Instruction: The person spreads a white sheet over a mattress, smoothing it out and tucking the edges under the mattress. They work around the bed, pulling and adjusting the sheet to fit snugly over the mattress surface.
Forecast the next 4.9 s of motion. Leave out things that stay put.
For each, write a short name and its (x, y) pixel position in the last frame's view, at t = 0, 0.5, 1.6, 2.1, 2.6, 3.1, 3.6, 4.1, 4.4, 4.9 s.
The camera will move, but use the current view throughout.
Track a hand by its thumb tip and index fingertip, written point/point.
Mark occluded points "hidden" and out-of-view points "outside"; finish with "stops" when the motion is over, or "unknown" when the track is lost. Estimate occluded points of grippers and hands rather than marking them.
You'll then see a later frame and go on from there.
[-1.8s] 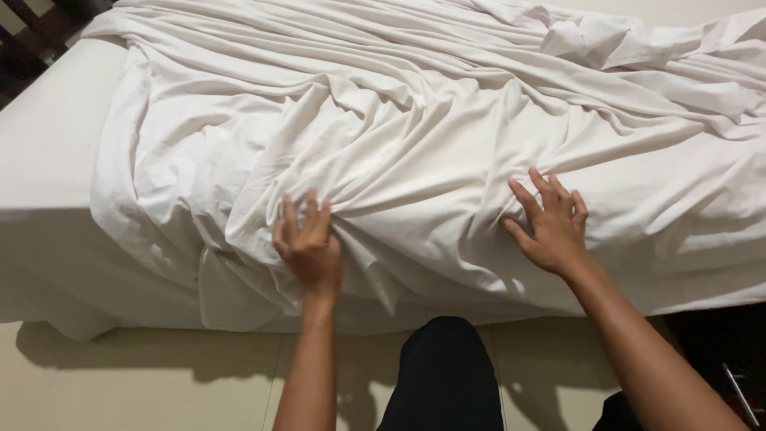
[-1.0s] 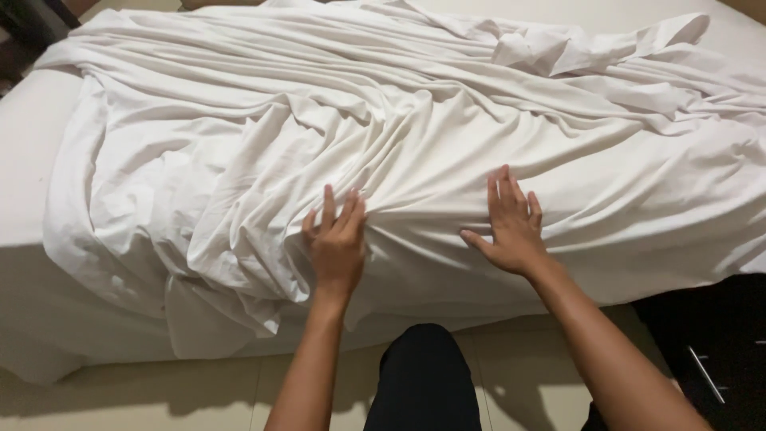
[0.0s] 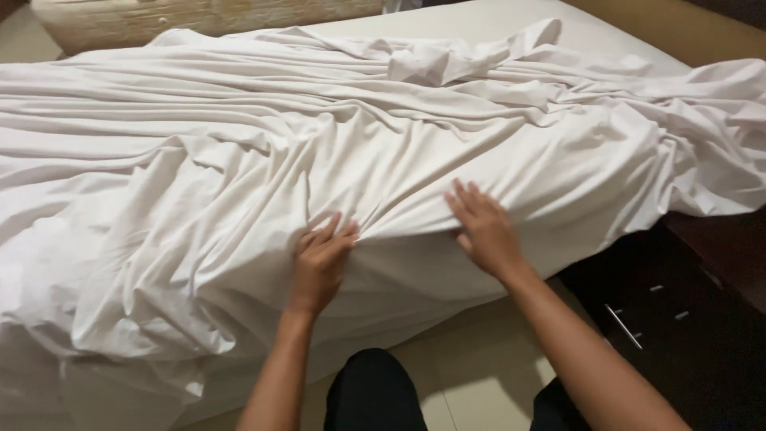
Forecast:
white top sheet: (335, 162) (354, 160) (352, 171) (347, 170) (352, 171) (359, 163) (356, 164) (358, 154) (360, 146) (378, 151)
left hand: (347, 244)/(354, 238) (349, 253)/(348, 237) (392, 254)/(390, 220) (375, 241)/(379, 235) (426, 231)/(417, 204) (439, 232)/(432, 198) (436, 240)/(439, 201) (433, 232)/(439, 195) (431, 233)/(440, 193) (440, 230)/(444, 198)
right hand: (460, 236)/(447, 194) (414, 259)/(395, 244) (436, 235)/(447, 191) (436, 248)/(444, 196) (448, 235)/(438, 203) (442, 253)/(435, 242) (502, 229)/(509, 185) (502, 234)/(511, 184) (504, 235)/(509, 185) (502, 237)/(506, 190)

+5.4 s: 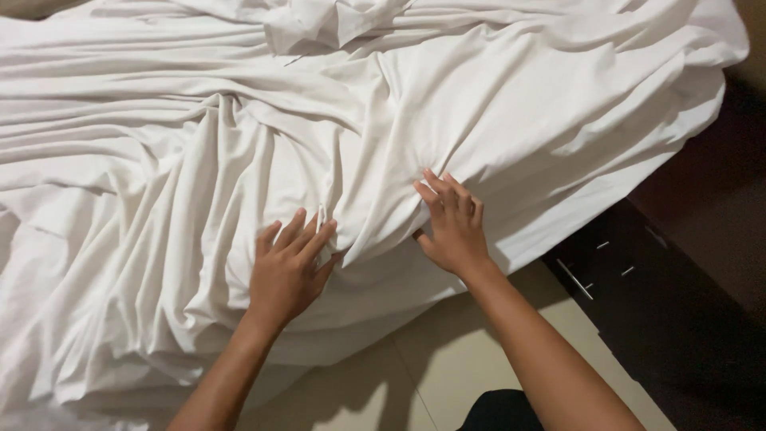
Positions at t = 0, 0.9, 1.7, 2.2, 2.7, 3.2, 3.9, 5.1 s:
white top sheet: (239, 168) (263, 195) stops
left hand: (337, 257)/(332, 222) (342, 313)/(352, 260) outside/(22, 331) unknown
right hand: (424, 237)/(417, 185) (531, 323)/(529, 253) unknown

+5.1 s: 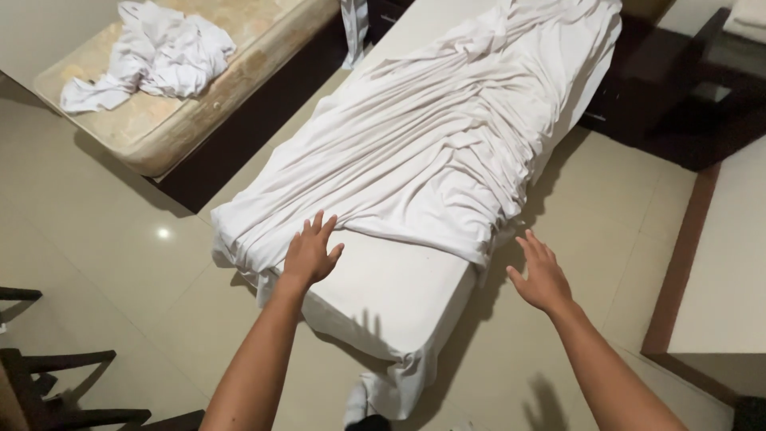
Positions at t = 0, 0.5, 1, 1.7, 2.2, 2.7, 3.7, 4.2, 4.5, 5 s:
white top sheet: (437, 132) (437, 132) (382, 184) (383, 199) (370, 198) (356, 202) (349, 205) (356, 206) (355, 212) (353, 191)
left hand: (341, 247)/(333, 216) (322, 262)/(321, 240) (352, 267)/(357, 244) (365, 258)/(370, 242) (354, 291)/(362, 275) (355, 295)/(358, 275) (361, 299)/(358, 272) (362, 302)/(360, 275) (361, 304)/(359, 278) (359, 295)/(356, 269)
right hand: (511, 270)/(521, 238) (430, 281)/(442, 258) (407, 283)/(420, 263) (409, 278)/(421, 264) (413, 294)/(413, 281) (400, 302)/(407, 282) (392, 295)/(399, 272) (394, 303)/(402, 279) (393, 310)/(402, 284) (393, 299)/(400, 273)

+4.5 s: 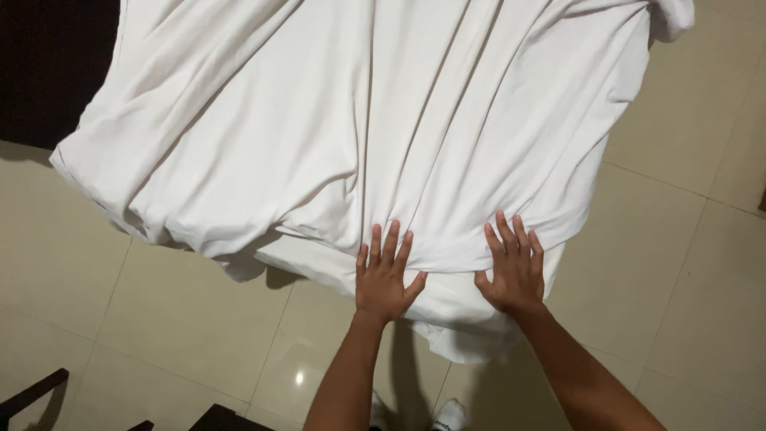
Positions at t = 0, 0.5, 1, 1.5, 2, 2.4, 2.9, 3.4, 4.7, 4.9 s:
white top sheet: (365, 108) (361, 61) (381, 42) (397, 62) (396, 26) (397, 30) (387, 78) (388, 93) (391, 126) (389, 125)
left hand: (422, 272)/(409, 232) (424, 268)/(408, 225) (427, 253)/(418, 222) (420, 256)/(420, 240) (422, 261)/(422, 242) (424, 263)/(425, 242) (426, 261)/(425, 239) (425, 267)/(437, 251) (506, 304)/(513, 284) (511, 311)/(521, 288)
right hand: (482, 270)/(490, 226) (485, 257)/(492, 212) (494, 239)/(505, 208) (455, 266)/(456, 245) (437, 221)/(450, 181) (448, 207)/(454, 184) (471, 268)/(471, 259) (507, 309)/(508, 304) (540, 303)/(519, 280) (563, 328)/(545, 305)

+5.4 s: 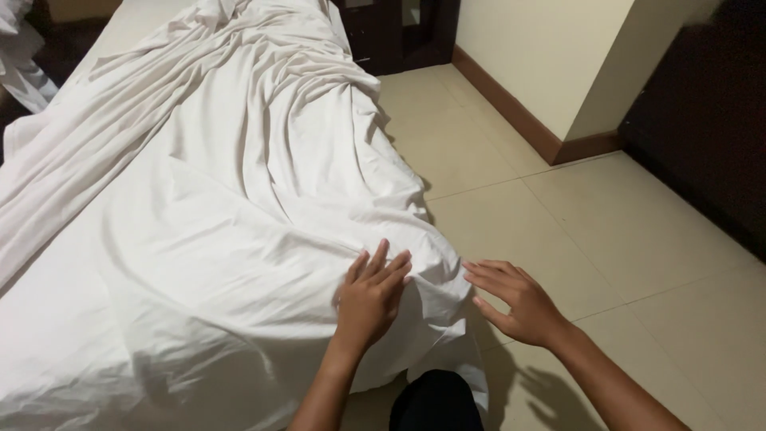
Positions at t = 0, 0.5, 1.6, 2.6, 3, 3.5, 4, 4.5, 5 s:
white top sheet: (209, 174) (222, 174) (226, 165) (225, 163) (214, 174) (218, 170) (226, 170) (225, 185) (204, 212)
left hand: (405, 279)/(407, 265) (422, 305)/(420, 282) (415, 284)/(418, 253) (438, 298)/(437, 278) (413, 272)/(423, 250) (419, 282)/(423, 273) (395, 289)/(402, 259) (307, 304)/(303, 282) (297, 299)/(301, 286)
right hand: (477, 304)/(464, 281) (438, 305)/(425, 271) (431, 285)/(427, 252) (466, 291)/(457, 281) (428, 283)/(426, 261) (444, 294)/(433, 278) (455, 288)/(446, 263) (383, 298)/(371, 262) (356, 286)/(342, 269)

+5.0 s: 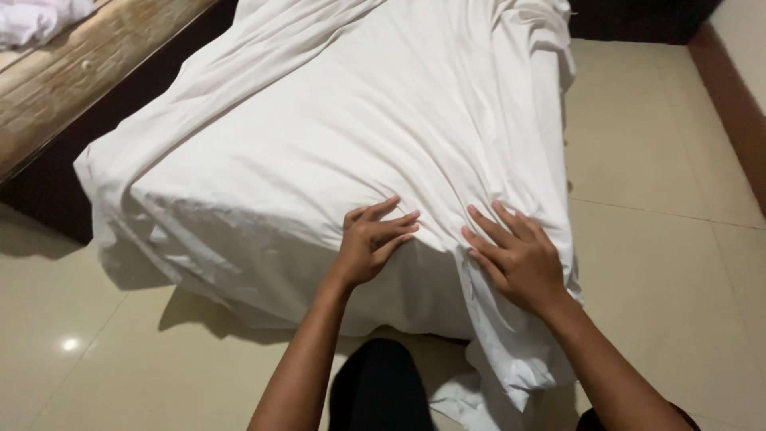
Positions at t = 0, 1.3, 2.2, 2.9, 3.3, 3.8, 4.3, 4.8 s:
white top sheet: (365, 120) (366, 129) (346, 128) (348, 125) (349, 127) (350, 124) (360, 133) (364, 123)
left hand: (408, 238)/(416, 228) (313, 234)/(315, 208) (305, 216)/(305, 210) (304, 214)/(302, 211) (278, 230)/(277, 211) (276, 250)/(269, 229) (442, 272)/(449, 241) (394, 260)/(400, 246)
right hand: (471, 254)/(464, 231) (483, 249)/(474, 235) (477, 267)/(475, 238) (481, 265)/(472, 242) (477, 280)/(467, 259) (448, 302)/(436, 284) (515, 301)/(518, 260) (528, 288)/(520, 276)

